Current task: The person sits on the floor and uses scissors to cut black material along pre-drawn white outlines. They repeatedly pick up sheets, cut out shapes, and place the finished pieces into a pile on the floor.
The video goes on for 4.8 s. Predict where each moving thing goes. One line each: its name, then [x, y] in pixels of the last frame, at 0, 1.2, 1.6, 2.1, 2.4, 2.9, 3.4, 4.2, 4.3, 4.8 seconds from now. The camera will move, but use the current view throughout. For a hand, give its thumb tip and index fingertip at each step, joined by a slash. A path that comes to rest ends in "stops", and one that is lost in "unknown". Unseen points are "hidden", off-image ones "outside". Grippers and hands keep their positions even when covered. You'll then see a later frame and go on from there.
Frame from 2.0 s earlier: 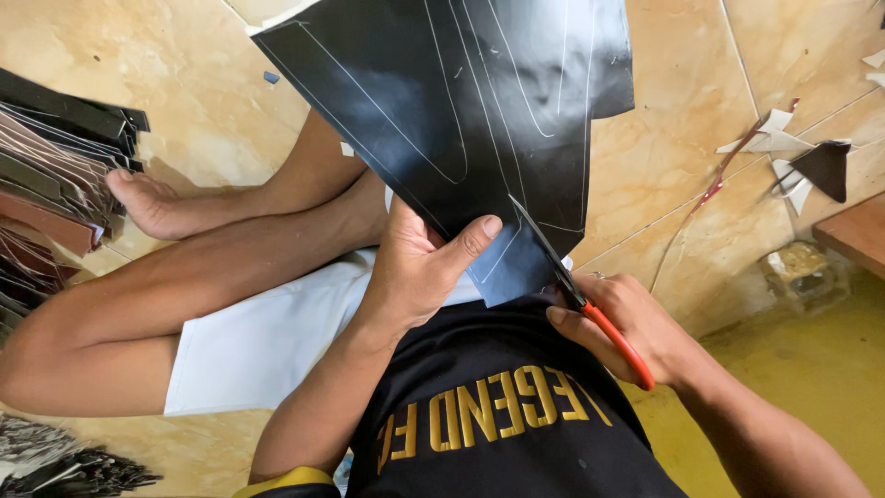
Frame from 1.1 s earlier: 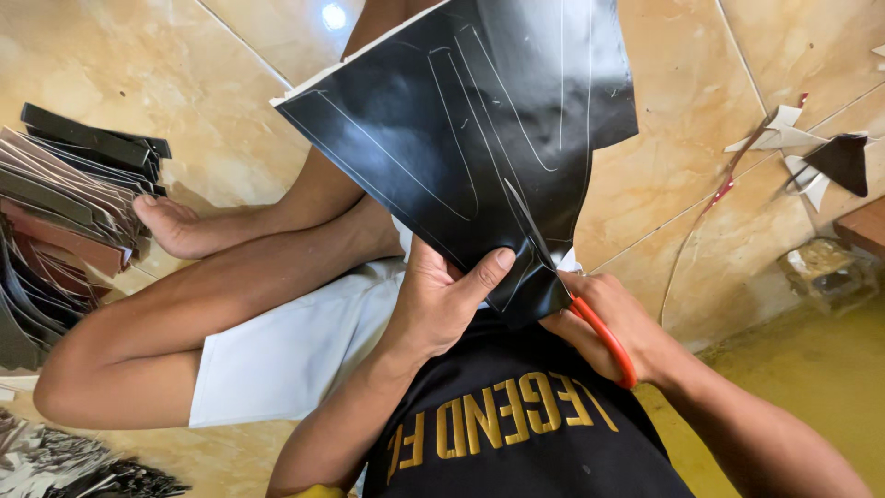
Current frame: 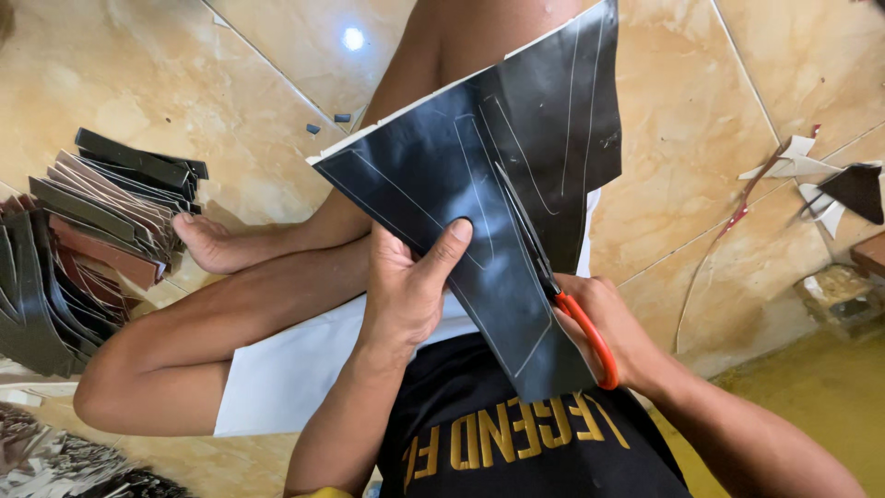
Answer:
orange-handled scissors: [552, 286] [541, 276] [483, 254] [408, 295] [424, 272] [418, 288] [439, 275] [408, 264] [396, 274] [430, 305]
black sheet with forked outline: [449, 201] [365, 303] [255, 229] [144, 196] [197, 198] [193, 182] [149, 194] [165, 221] [147, 223] [290, 313]
black sheet with stepped edge: [560, 125] [530, 138] stops
left hand: [468, 231]/[442, 182] [365, 333]/[367, 277] [293, 298]/[272, 216] [228, 246]/[75, 256] [275, 272]/[156, 214] [289, 288]/[181, 198] [260, 279]/[145, 202] [269, 301]/[180, 234] [264, 306]/[169, 238] [221, 362]/[225, 285]
right hand: [550, 304]/[550, 302] [525, 302]/[536, 274] [464, 287]/[482, 314] [397, 333]/[409, 331] [407, 305]/[424, 290] [392, 323]/[406, 289] [418, 300]/[446, 303] [400, 319]/[415, 292] [381, 330]/[404, 298] [432, 341]/[461, 354]

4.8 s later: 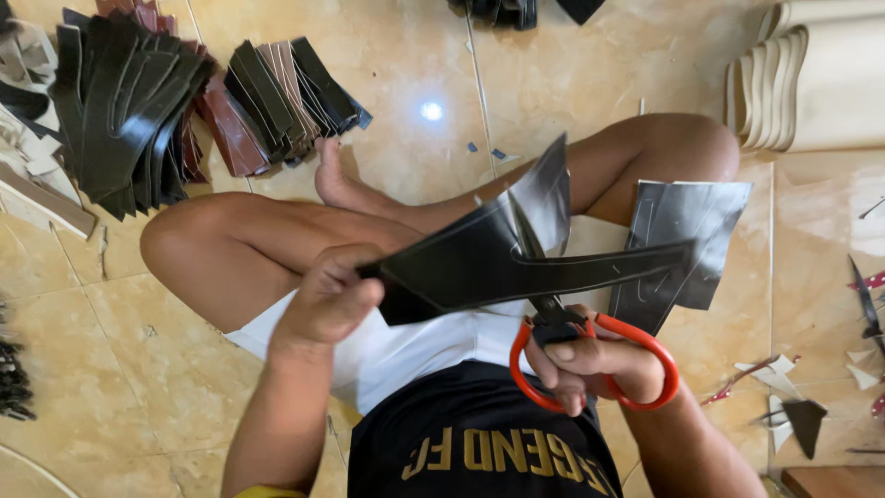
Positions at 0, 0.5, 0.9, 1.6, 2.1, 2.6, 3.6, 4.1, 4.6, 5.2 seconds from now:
orange-handled scissors: [557, 322] [549, 361] [562, 370] [553, 363] [570, 369] [553, 329] [558, 312] [583, 289] [600, 214] [590, 270]
black sheet with forked outline: [463, 263] [483, 306] [500, 298] [489, 277] [493, 268] [498, 305] [475, 290] [416, 204] [511, 248] [499, 182]
left hand: [382, 265]/[409, 208] [464, 331]/[499, 240] [474, 335]/[491, 233] [483, 325]/[462, 216] [484, 279]/[456, 202] [487, 273]/[462, 201] [459, 320]/[499, 258] [386, 201]/[323, 142] [468, 299]/[468, 273] [516, 301]/[514, 235]
right hand: [556, 349]/[550, 375] [561, 399]/[568, 416] [578, 422]/[575, 425] [530, 404]/[527, 416] [518, 361]/[519, 349] [518, 316]/[513, 316] [535, 334]/[544, 321] [555, 292]/[542, 309] [525, 239]/[529, 238] [553, 286]/[543, 258]

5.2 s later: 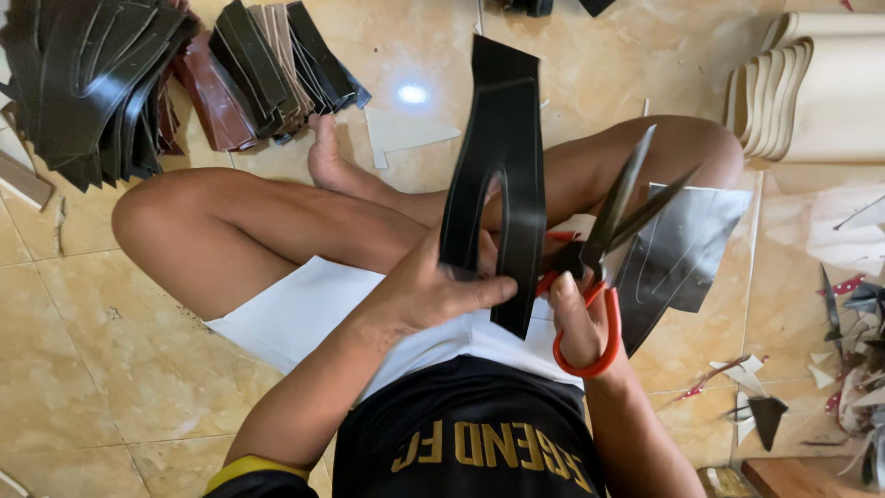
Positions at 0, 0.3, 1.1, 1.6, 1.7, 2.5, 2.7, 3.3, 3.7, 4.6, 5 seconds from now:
orange-handled scissors: [588, 259] [585, 246] [538, 311] [551, 312] [550, 295] [542, 312] [544, 289] [543, 296] [553, 285] [584, 322] [583, 294]
black sheet with forked outline: [501, 159] [514, 210] [449, 120] [476, 139] [479, 144] [463, 175] [485, 160] [493, 201] [517, 230] [501, 277] [471, 291]
left hand: [510, 287]/[511, 218] [517, 296]/[523, 232] [499, 228]/[465, 239] [510, 229]/[493, 213] [513, 240]/[503, 218] [494, 222]/[480, 153] [511, 242]/[506, 174] [503, 234]/[502, 178] [514, 259]/[521, 209] [465, 312]/[493, 292] [473, 287]/[504, 258]
right hand: [548, 273]/[539, 244] [533, 269]/[540, 233] [507, 315]/[518, 312] [517, 321]/[524, 309] [516, 324]/[521, 296] [513, 326]/[523, 322] [519, 307]/[521, 290] [526, 297]/[529, 306] [524, 288]/[519, 301] [572, 345]/[594, 331] [570, 313]/[590, 319]

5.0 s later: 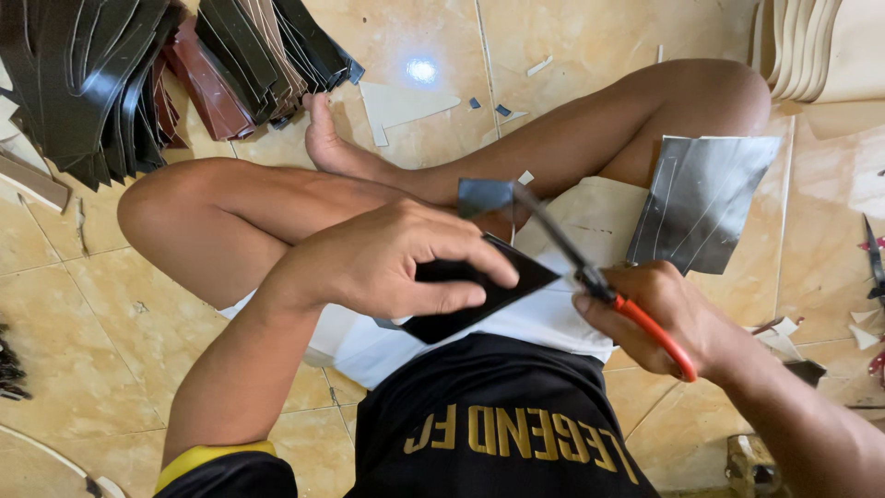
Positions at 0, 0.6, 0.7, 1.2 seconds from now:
orange-handled scissors: [599, 286] [536, 290] [540, 291] [549, 294]
black sheet with forked outline: [477, 290] [452, 140] [454, 138] [463, 146]
left hand: [479, 286]/[510, 255] [454, 195]/[432, 131] [456, 197]/[434, 128] [458, 207]/[438, 138]
right hand: [586, 306]/[607, 312] [513, 307]/[523, 304] [516, 307]/[528, 308] [528, 305]/[553, 325]

